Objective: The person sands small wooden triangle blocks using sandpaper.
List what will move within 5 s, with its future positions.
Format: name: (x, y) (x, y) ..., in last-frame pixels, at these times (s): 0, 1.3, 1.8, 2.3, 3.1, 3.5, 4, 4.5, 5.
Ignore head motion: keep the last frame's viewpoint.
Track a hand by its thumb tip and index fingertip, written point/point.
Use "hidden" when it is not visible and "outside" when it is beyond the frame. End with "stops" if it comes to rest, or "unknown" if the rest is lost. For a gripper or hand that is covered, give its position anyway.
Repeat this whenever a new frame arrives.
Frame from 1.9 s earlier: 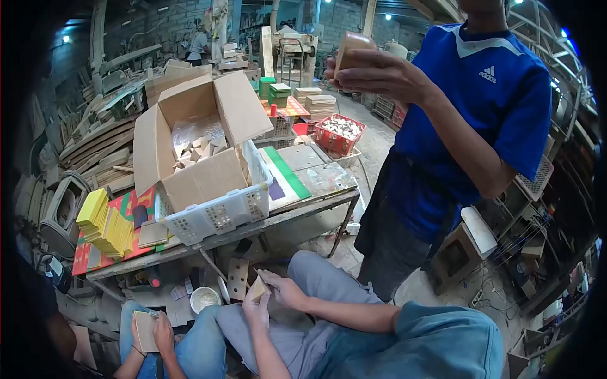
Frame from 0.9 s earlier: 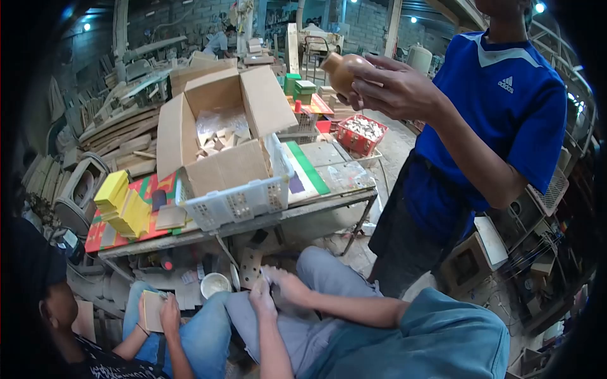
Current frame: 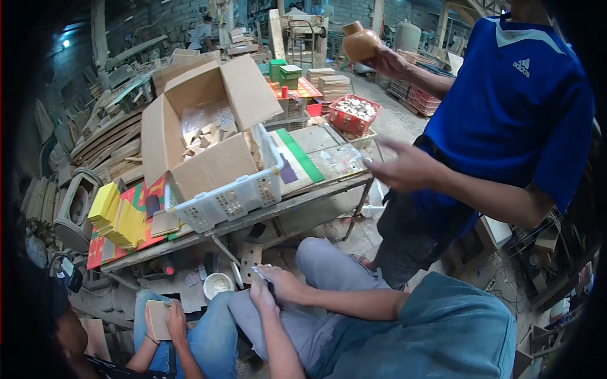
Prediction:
small wooden triangle block: hidden (268, 270) hidden hidden (261, 260) (240, 258) (247, 247) (243, 253) hidden
piece of sandpaper: (262, 275) (270, 262) (272, 266) (278, 260) (264, 251) (240, 248) (244, 235) (245, 241) (255, 241)
left hand: (262, 275)/(262, 269) (265, 275)/(268, 267) (263, 270)/(266, 266) (290, 257)/(286, 255) (263, 253)/(260, 251) (246, 251)/(241, 248) (250, 244)/(248, 242) (250, 247)/(246, 245) (252, 244)/(252, 239)
right hand: (268, 276)/(259, 267) (272, 271)/(269, 262) (272, 275)/(269, 263) (274, 273)/(272, 259) (269, 255)/(258, 247) (252, 254)/(237, 244) (260, 245)/(247, 234) (258, 247)/(246, 236) (255, 249)/(250, 235)

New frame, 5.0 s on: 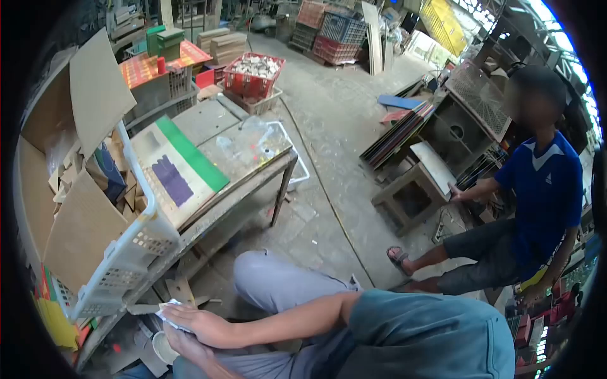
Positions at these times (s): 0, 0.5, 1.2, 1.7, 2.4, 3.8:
small wooden triangle block: hidden hidden (164, 317) (176, 309) (177, 313) (168, 316)
piece of sandpaper: (173, 314) (160, 310) (174, 302) (171, 290) (171, 296) (166, 308)
left hand: (172, 320)/(168, 306) (173, 327)/(169, 318) (168, 322)/(163, 314) (185, 316)/(168, 310) (190, 318)/(163, 311) (173, 315)/(165, 309)
right hand: (178, 325)/(162, 308) (173, 321)/(161, 314) (183, 303)/(169, 297) (175, 298)/(169, 292) (172, 308)/(168, 300) (195, 320)/(166, 308)

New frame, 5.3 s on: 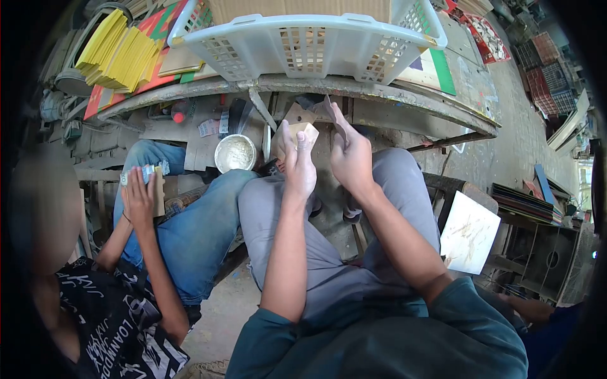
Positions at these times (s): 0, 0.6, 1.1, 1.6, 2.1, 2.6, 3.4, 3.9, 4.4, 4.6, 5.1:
small wooden triangle block: (303, 135) (293, 139) (287, 137) (316, 138) (304, 139) (290, 141) (303, 139) (299, 139) (287, 137) (285, 138) (294, 137)
piece of sandpaper: (335, 116) (312, 126) (305, 123) (326, 122) (318, 129) (305, 146) (316, 129) (310, 129) (302, 133) (302, 138) (308, 128)
left hand: (296, 133)/(290, 120) (295, 130)/(302, 126) (304, 135)/(301, 125) (324, 139)/(316, 127) (315, 137)/(308, 130) (299, 142)/(295, 132) (310, 139)/(307, 130) (306, 137)/(300, 128) (299, 134)/(291, 125) (298, 135)/(291, 127) (301, 135)/(296, 127)
right hand: (339, 143)/(333, 107) (315, 143)/(313, 119) (313, 145)/(309, 123) (332, 144)/(324, 120) (323, 144)/(310, 123) (319, 159)/(302, 138) (316, 147)/(305, 125) (313, 144)/(302, 122) (313, 141)/(296, 122) stops

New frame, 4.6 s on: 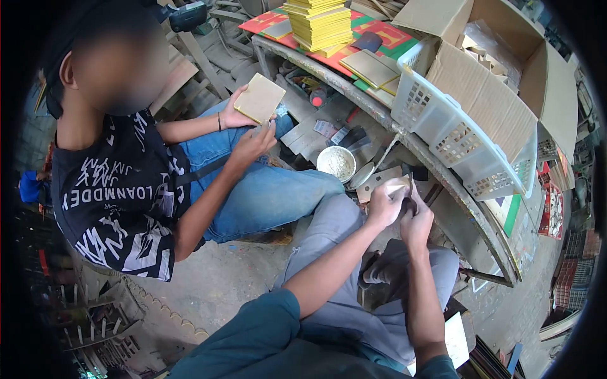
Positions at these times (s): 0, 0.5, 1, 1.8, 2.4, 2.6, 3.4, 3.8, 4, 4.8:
small wooden triangle block: (398, 186) (405, 190) (399, 184) (407, 186) (408, 186) (409, 187) (390, 186) (403, 182) (411, 189) (422, 191)
piece of sandpaper: (411, 195) (418, 192) (412, 193) (419, 187) (420, 184) (420, 182) (408, 189) (416, 175) (426, 184) (436, 194)
left hand: (410, 191)/(407, 182) (411, 193)/(409, 185) (410, 189)/(406, 179) (414, 192)/(412, 183) (415, 191)/(413, 181) (414, 192)/(412, 181) (398, 182)/(397, 179) (408, 183)/(407, 177) (419, 194)/(416, 184) (421, 194)/(418, 185)
right hand: (414, 203)/(415, 181) (415, 204)/(415, 181) (411, 206)/(414, 183) (415, 199)/(418, 177) (415, 198)/(420, 178) (416, 198)/(420, 178) (414, 200)/(420, 176) (416, 204)/(420, 175) (420, 202)/(427, 177) (428, 198)/(427, 188)

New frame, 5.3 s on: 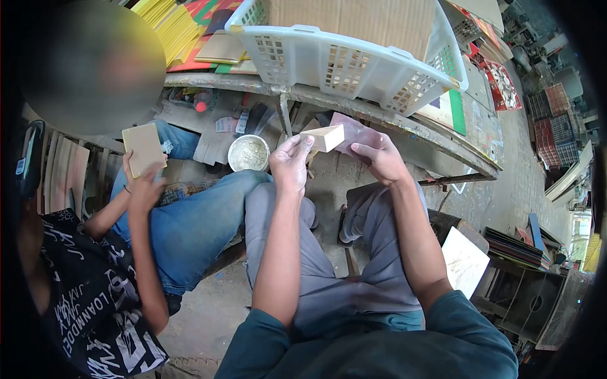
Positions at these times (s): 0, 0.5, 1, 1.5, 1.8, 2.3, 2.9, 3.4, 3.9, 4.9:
small wooden triangle block: (325, 138) (321, 136) (316, 136) (297, 132) (323, 135) (294, 137) (306, 160) (297, 164) (295, 162) (291, 159)
piece of sandpaper: (353, 135) (356, 130) (341, 129) (347, 124) (340, 124) (340, 126) (301, 145) (301, 163) (298, 165) (302, 150)
left hand: (311, 137)/(307, 133) (304, 135)/(303, 134) (327, 139)/(306, 132) (312, 135)/(295, 127) (332, 142)/(320, 128) (282, 135)/(284, 132) (287, 147)/(304, 146) (285, 148)/(299, 147) (281, 148)/(302, 143) (288, 141)/(311, 142)
right hand: (353, 146)/(347, 135) (356, 136)/(349, 126) (334, 137)/(334, 134) (345, 128)/(343, 118) (343, 129)/(335, 121) (348, 131)/(340, 121) (318, 173)/(298, 144) (315, 178)/(297, 151) (313, 181)/(298, 154) (311, 178)/(301, 155)

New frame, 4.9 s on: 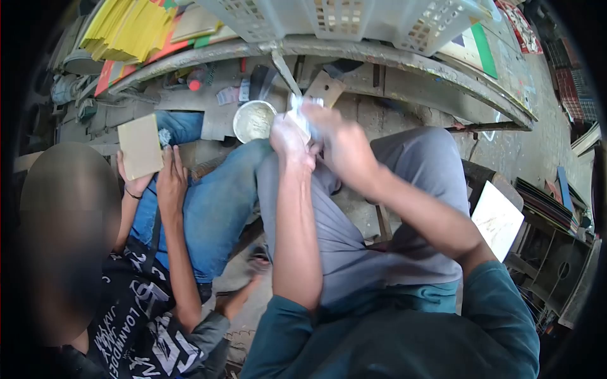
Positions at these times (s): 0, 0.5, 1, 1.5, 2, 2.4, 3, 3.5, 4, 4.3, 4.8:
small wooden triangle block: (297, 124) hidden hidden hidden (317, 128) (321, 152) (307, 233) (296, 268) (318, 287) (314, 327) (331, 301)
piece of sandpaper: (307, 112) (306, 120) (305, 115) (304, 127) (343, 88) (356, 118) (368, 228) (349, 280) (329, 324) (331, 317) (354, 312)
left hand: (291, 103)/(318, 99) (275, 112)/(300, 104) (287, 106)/(307, 93) (287, 115)/(307, 102) (294, 110)/(319, 102) (302, 136)/(286, 91) (303, 253)/(245, 222) (249, 281)/(238, 248) (273, 270)/(306, 279) (281, 308)/(310, 336) (303, 289)/(338, 293)
right hand: (324, 143)/(307, 118) (321, 144)/(303, 117) (324, 137)/(305, 102) (319, 153)/(300, 120) (357, 106)/(336, 76) (379, 137)/(349, 109) (380, 237)/(358, 222) (409, 256)/(369, 252) (368, 313)/(313, 343) (363, 311)/(314, 331) (388, 307)/(338, 332)

